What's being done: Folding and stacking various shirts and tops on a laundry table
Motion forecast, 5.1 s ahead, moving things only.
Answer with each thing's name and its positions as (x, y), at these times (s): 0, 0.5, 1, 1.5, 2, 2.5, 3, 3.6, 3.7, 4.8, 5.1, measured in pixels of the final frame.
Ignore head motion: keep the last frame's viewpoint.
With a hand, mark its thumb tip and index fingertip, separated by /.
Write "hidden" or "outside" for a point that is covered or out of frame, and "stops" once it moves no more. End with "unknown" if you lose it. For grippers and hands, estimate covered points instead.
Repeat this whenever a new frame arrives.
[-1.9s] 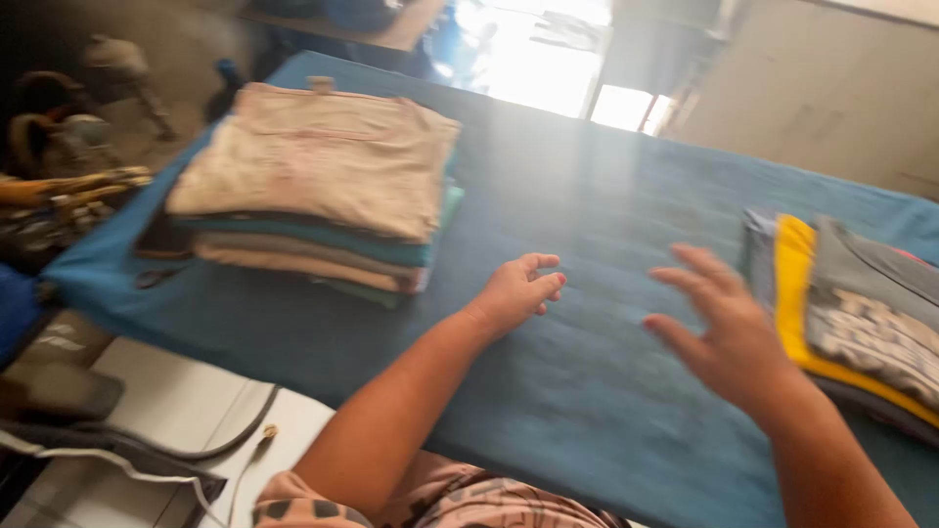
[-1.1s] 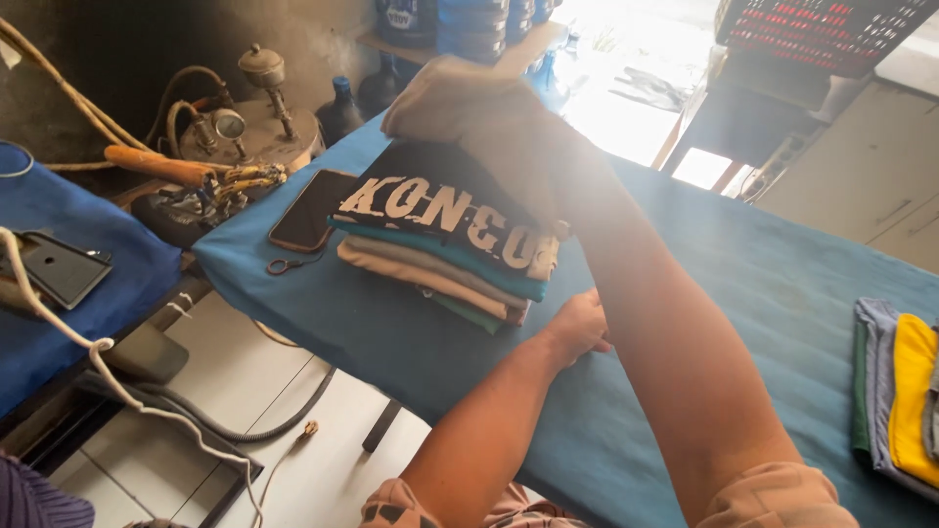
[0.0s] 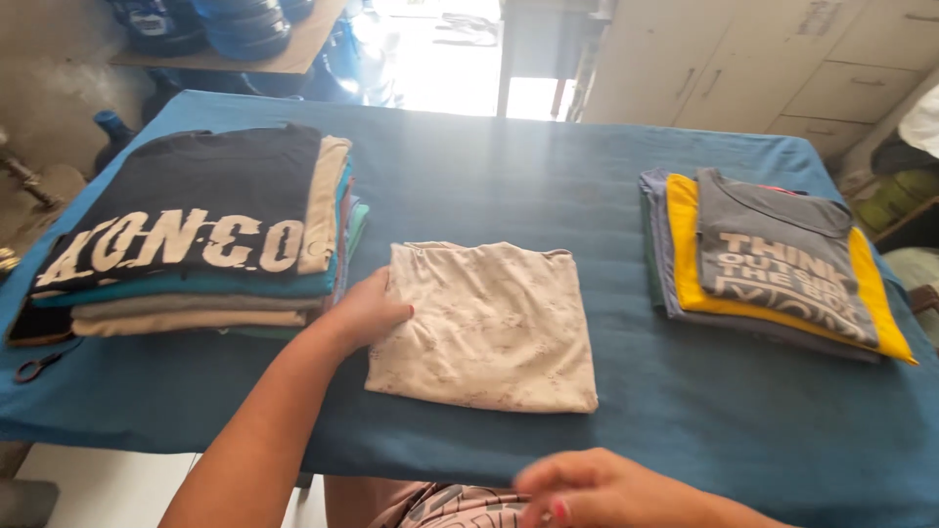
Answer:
cream floral buttoned top: (484, 326) (483, 327) (477, 338) (477, 338) (477, 338) (477, 338) (481, 317) (563, 195) (571, 163) (499, 339) (489, 336)
left hand: (416, 304)/(417, 277) (405, 334)/(380, 271) (550, 457)/(570, 394) (548, 458)/(569, 395) (464, 446)/(455, 367) (440, 417)/(427, 349) (500, 352)/(497, 339) (527, 155)/(535, 151) (524, 122)/(539, 129) (410, 331)/(397, 306) (395, 349)/(391, 308)
right hand: (548, 488)/(526, 468) (544, 273)/(556, 259) (482, 345)/(455, 307) (466, 306)/(444, 277) (401, 318)/(377, 292) (499, 360)/(479, 310) (566, 275)/(565, 254) (602, 279)/(652, 193) (640, 200)/(642, 173) (481, 237)/(462, 224) (457, 219)/(446, 218)

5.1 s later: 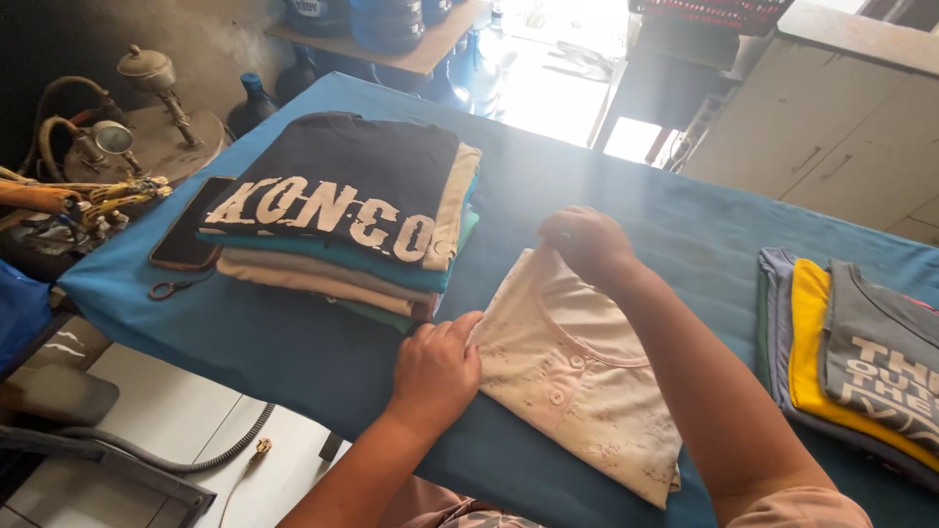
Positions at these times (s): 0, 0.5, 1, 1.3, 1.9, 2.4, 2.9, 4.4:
cream floral buttoned top: (580, 370) (583, 367) (583, 367) (591, 371) outside (896, 360) (900, 340) (900, 340)
left hand: (472, 354)/(478, 314) (543, 412)/(535, 351) (583, 486)/(597, 418) (508, 324)/(481, 307) (881, 276)/(823, 245) (738, 340)/(712, 307) (559, 278)/(558, 268) (567, 368)/(584, 347)
right hand: (555, 243)/(544, 239) (527, 277)/(529, 243) (657, 345)/(673, 310) (633, 404)/(675, 418) outside outside (496, 303)/(485, 279) (569, 373)/(544, 343)

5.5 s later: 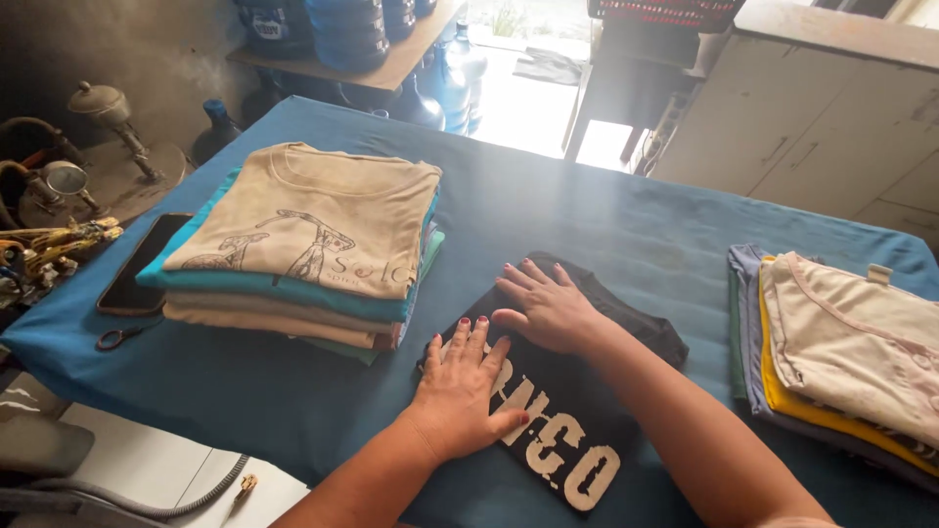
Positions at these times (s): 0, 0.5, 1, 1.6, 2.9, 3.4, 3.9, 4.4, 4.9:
navy KONCO T-shirt: (558, 374) (558, 382) (564, 351) (550, 363) (560, 383) (555, 359) (558, 376) (558, 376) (546, 372)
left hand: (527, 415)/(504, 339) (524, 331)/(509, 286) (517, 272)/(509, 267) (503, 294)/(490, 295) (519, 378)/(497, 324) (602, 486)/(601, 473) (567, 457)/(555, 375) (542, 451)/(532, 372) (540, 449)/(525, 372)
right hand: (500, 304)/(502, 270) (539, 259)/(539, 255) (546, 241)/(546, 223) (549, 242)/(550, 232) (539, 261)/(533, 251) (673, 339)/(671, 319) (583, 376)/(583, 325) (502, 352)/(492, 310) (541, 253)/(541, 253)

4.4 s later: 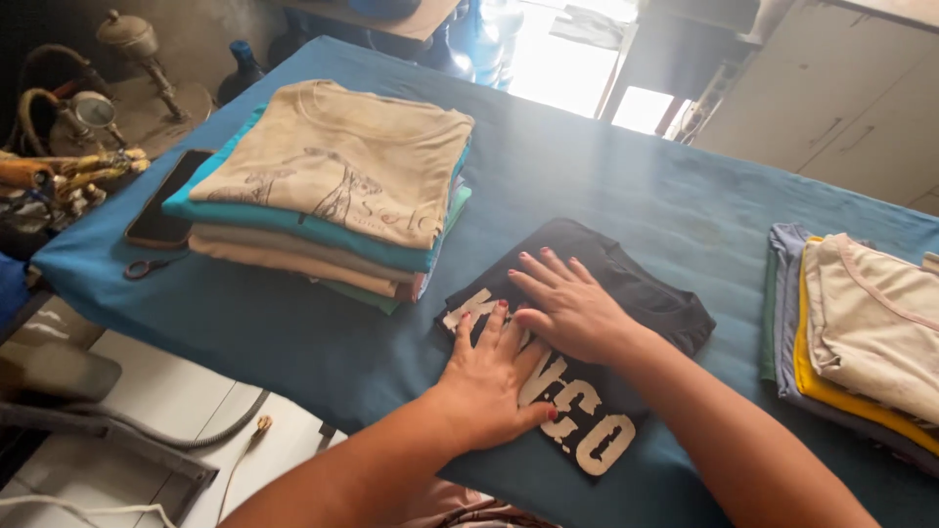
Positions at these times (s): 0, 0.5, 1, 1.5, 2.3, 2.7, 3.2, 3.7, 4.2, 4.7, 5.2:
navy KONCO T-shirt: (580, 340) (566, 337) (593, 341) (579, 331) (605, 332) (605, 332) (614, 341) (833, 317) outside outside outside
left hand: (558, 413)/(553, 334) (556, 411)/(546, 334) (526, 332)/(519, 288) (537, 286)/(505, 263) (578, 403)/(576, 338) (595, 409)/(600, 343) (534, 327)/(505, 292) (725, 265)/(726, 239) (885, 337)/(840, 287) (643, 288)/(632, 296) (529, 244)/(531, 250)
right hand: (523, 313)/(516, 271) (571, 215)/(570, 216) (541, 336)/(550, 285) (636, 363)/(656, 348) (598, 416)/(625, 341) (578, 430)/(601, 346) (665, 359)/(696, 340) (843, 312)/(871, 265) outside (873, 350)/(882, 309) (346, 223)/(339, 189)

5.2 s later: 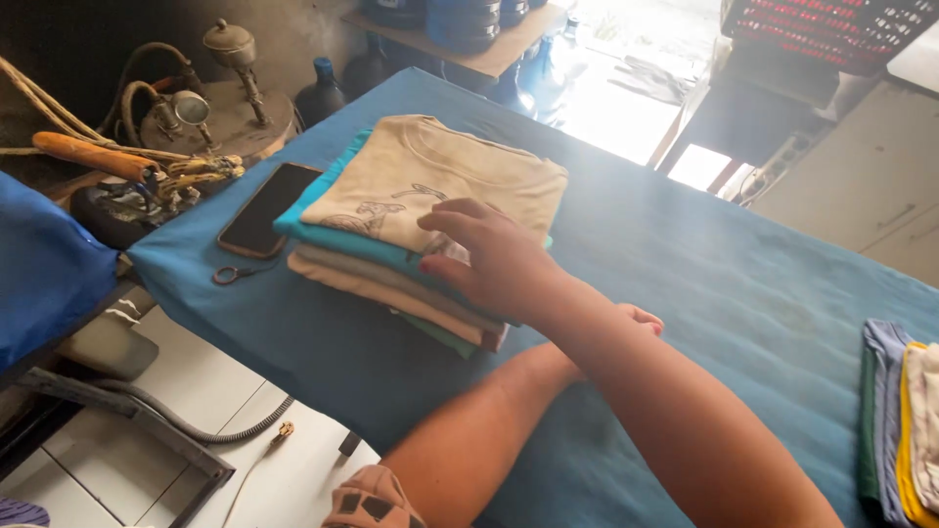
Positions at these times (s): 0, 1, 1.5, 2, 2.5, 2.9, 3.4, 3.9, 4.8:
beige bicycle-print T-shirt: (440, 188) (686, 400) (753, 379) (623, 422) (610, 427) (670, 421) (697, 413) (696, 400) (698, 396)
left hand: (604, 308)/(603, 313) (739, 310)/(729, 286) (724, 214)/(730, 203) (693, 257)/(697, 245) (589, 303)/(598, 287) (638, 412)/(641, 360) (522, 462)/(574, 419) (555, 433)/(576, 420) (717, 354)/(704, 319)
right hand: (430, 267)/(426, 230) (845, 453)/(825, 408) outside (634, 450)/(633, 429) (620, 383)/(617, 381) (827, 367)/(810, 335) (902, 374)/(861, 326) (894, 355)/(875, 307) (706, 508)/(755, 436)

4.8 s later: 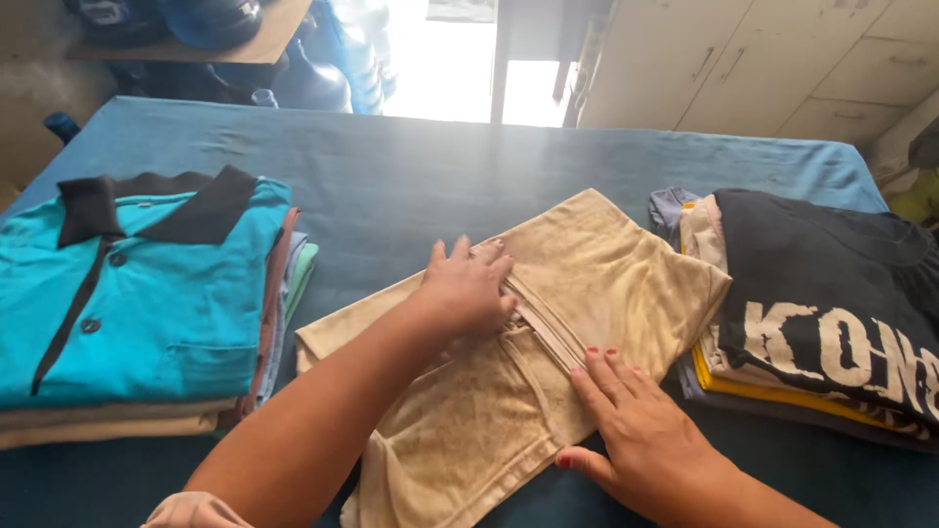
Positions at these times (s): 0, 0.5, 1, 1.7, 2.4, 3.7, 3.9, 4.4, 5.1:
beige bicycle-print T-shirt: (521, 345) (521, 345) (521, 345) (514, 362) (507, 371) (515, 357) (517, 348) (487, 379) (413, 415)
left hand: (520, 293)/(509, 259) (604, 244)/(595, 210) (466, 345)/(470, 298) outside (349, 421)/(349, 386) (565, 398)/(557, 316) (579, 390)/(568, 315) (358, 297)/(423, 285) (330, 355)/(342, 341)
right hand: (556, 451)/(574, 360) (560, 410)/(603, 328) (517, 516)/(497, 416) outside/(420, 509) (445, 527)/(414, 442) (630, 243)/(659, 232) (620, 247)/(658, 234) (529, 251)/(501, 215) outside

